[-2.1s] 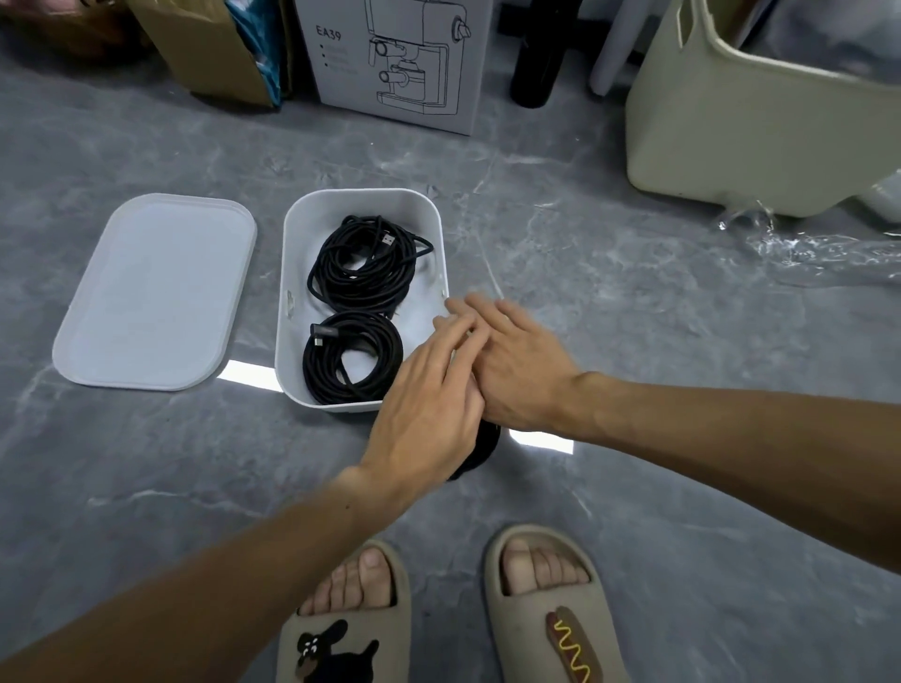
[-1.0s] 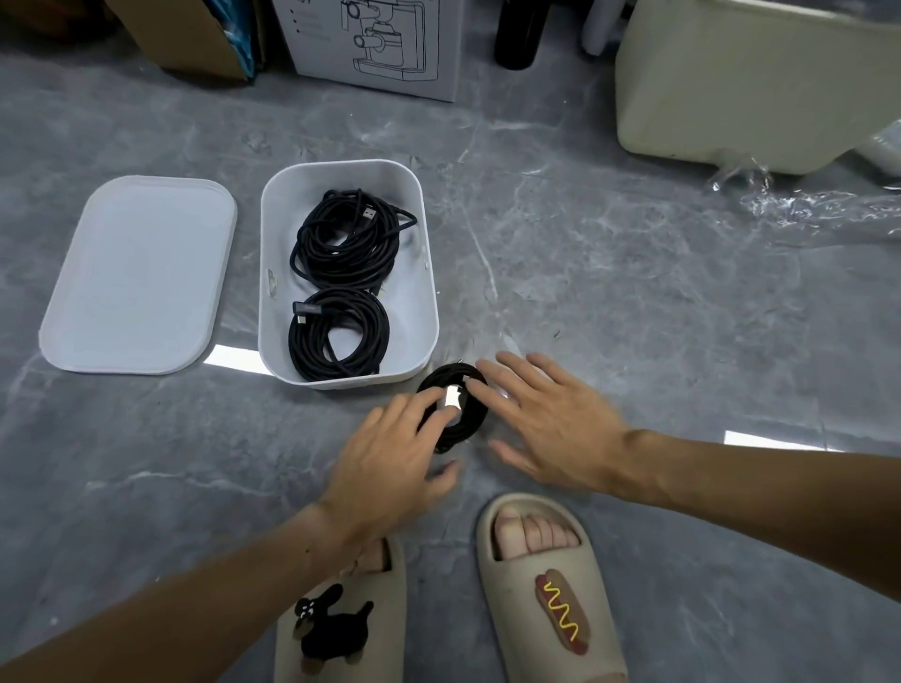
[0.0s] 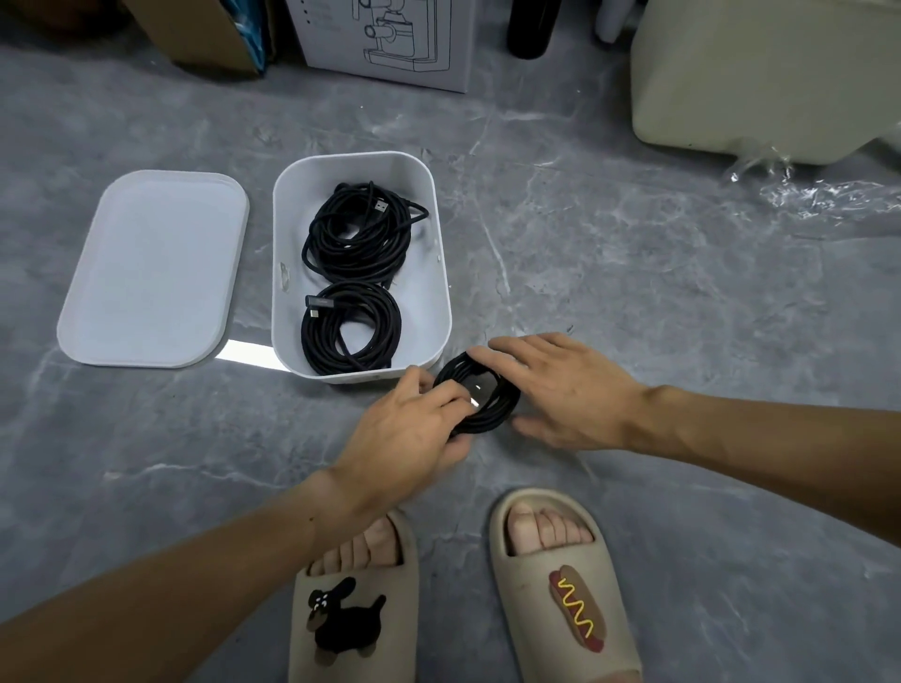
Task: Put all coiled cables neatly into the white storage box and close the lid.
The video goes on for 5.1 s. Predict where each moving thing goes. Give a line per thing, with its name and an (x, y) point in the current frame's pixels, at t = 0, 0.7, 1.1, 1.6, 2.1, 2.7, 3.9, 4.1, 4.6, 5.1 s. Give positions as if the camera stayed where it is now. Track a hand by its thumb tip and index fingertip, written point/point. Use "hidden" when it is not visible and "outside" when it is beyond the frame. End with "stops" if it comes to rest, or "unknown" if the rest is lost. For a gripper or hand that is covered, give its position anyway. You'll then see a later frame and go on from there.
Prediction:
small coiled black cable: (477, 391) (407, 278) (368, 275) (346, 300) (353, 316) (353, 323) (343, 333) stops
left hand: (467, 431)/(467, 420) (401, 326)/(411, 301) (359, 282)/(355, 245) (325, 292)/(331, 264) (324, 303)/(331, 279) (386, 342)/(373, 280) (292, 256)/(283, 244) (223, 265)/(233, 256) (231, 289)/(211, 281) (241, 289)/(233, 299)
right hand: (513, 418)/(471, 345) (434, 292)/(408, 252) (409, 291)/(379, 254) (369, 304)/(355, 281) (363, 315)/(362, 279) (388, 301)/(373, 297) (418, 262)/(403, 251) (409, 268)/(397, 258) (377, 280)/(359, 242) (382, 281)/(372, 249)

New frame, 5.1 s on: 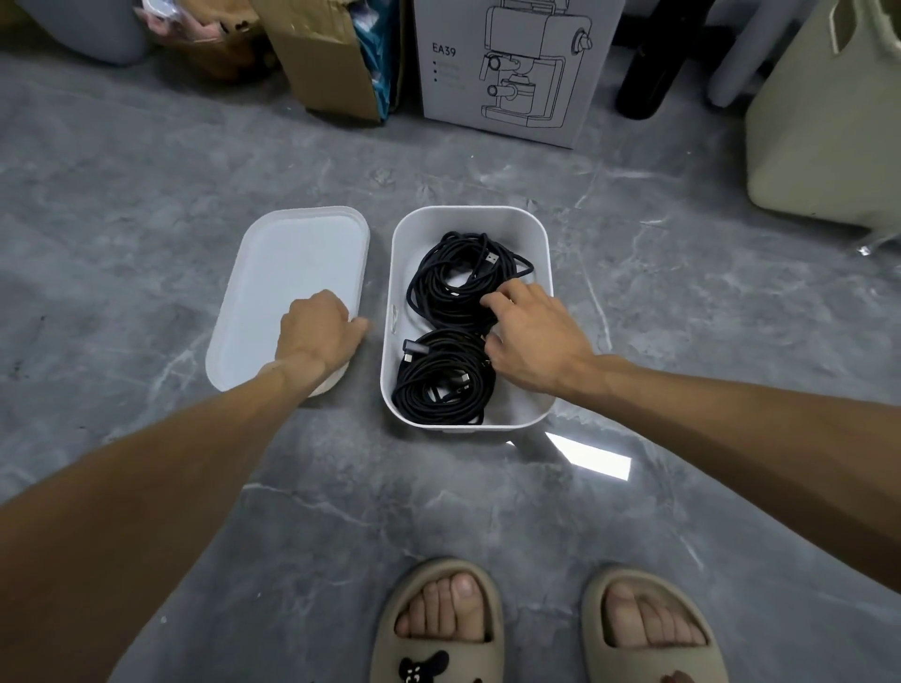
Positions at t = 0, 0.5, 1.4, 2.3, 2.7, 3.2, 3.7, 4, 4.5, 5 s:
small coiled black cable: (449, 377) (449, 377) (449, 377) (449, 377) (449, 377) (449, 377) (449, 377) (671, 469) (684, 470) (671, 475)
white plastic lid: (290, 299) (314, 328) (406, 345) (529, 378) stops
white storage box: (469, 317) (470, 318) (558, 347) (695, 407) (713, 413) stops
large coiled black cable: (462, 280) (462, 280) (462, 280) (462, 280) (462, 280) (687, 360) (708, 360) (708, 360) (708, 360) (700, 358)
left hand: (352, 321)/(343, 330) (383, 346)/(376, 362) (481, 376)/(478, 375) (601, 419)/(593, 420) (622, 349)/(627, 345) (685, 353)/(684, 322) (711, 447)/(700, 403) (686, 460)/(681, 420) (706, 450)/(701, 417) (723, 391)/(720, 331)
right hand: (493, 329)/(483, 296) (516, 352)/(513, 340) (599, 410)/(597, 394) (726, 479)/(722, 449) (762, 416)/(741, 410) (730, 374)/(709, 311) (731, 451)/(738, 434) (707, 489)/(718, 465) (720, 474)/(729, 452) (750, 373)/(751, 360)

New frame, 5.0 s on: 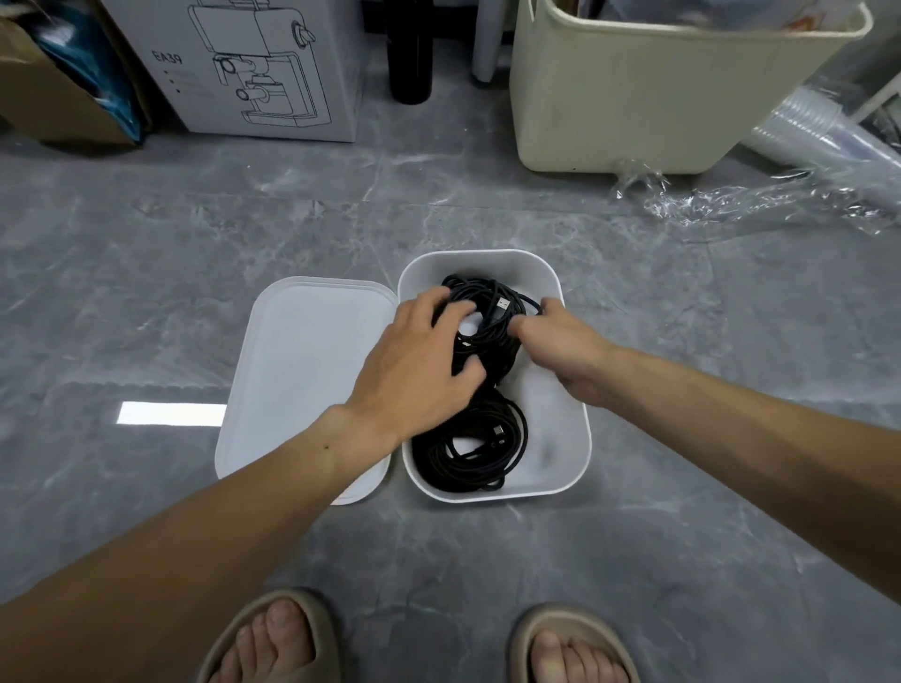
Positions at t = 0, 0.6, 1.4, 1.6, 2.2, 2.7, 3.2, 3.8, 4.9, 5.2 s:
white plastic lid: (311, 386) (311, 386) (311, 386) (311, 386) (309, 391) (307, 392) (290, 390) (243, 339) (257, 265) (278, 293)
large coiled black cable: (476, 325) (474, 325) (456, 322) stops
left hand: (479, 354)/(473, 298) (459, 359)/(459, 287) (324, 327)/(331, 311) (277, 353)/(281, 333) (241, 378)/(243, 341) (233, 367)/(239, 360) (209, 381)/(225, 373) (165, 285)/(178, 288) (163, 261)/(157, 249) (193, 309)/(209, 294)
right hand: (509, 330)/(513, 317) (544, 346)/(522, 337) (391, 321)/(384, 299) (369, 367)/(376, 361) (336, 381)/(366, 334) (310, 351)/(364, 332) (338, 355)/(333, 352) (350, 339)/(330, 328) (372, 258)/(368, 256) (382, 295)/(364, 281)

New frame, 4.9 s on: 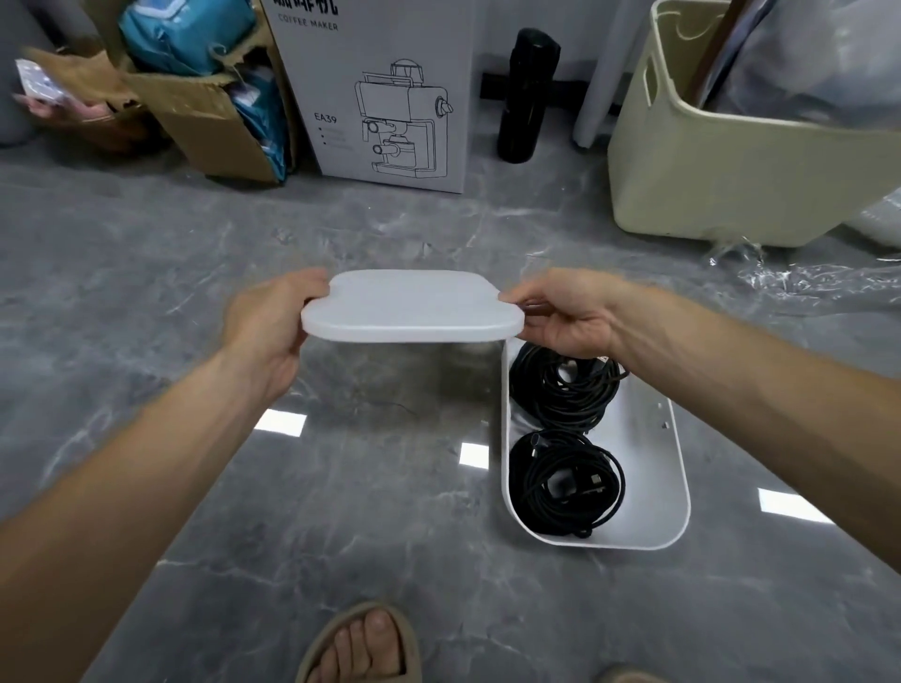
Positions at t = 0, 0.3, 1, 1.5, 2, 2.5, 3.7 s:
white plastic lid: (411, 306) (418, 329) (523, 355) (598, 405) (586, 426) stops
left hand: (330, 293)/(329, 284) (342, 335)/(357, 323) (473, 345)/(489, 338) (585, 399)/(534, 352) (549, 423)/(511, 385) (554, 422)/(518, 370) (586, 376)/(541, 314)
right hand: (498, 306)/(499, 305) (501, 340)/(484, 325) (577, 345)/(576, 326) (650, 405)/(657, 380) (652, 430)/(655, 398) (642, 430)/(648, 397) (604, 376)/(636, 320)

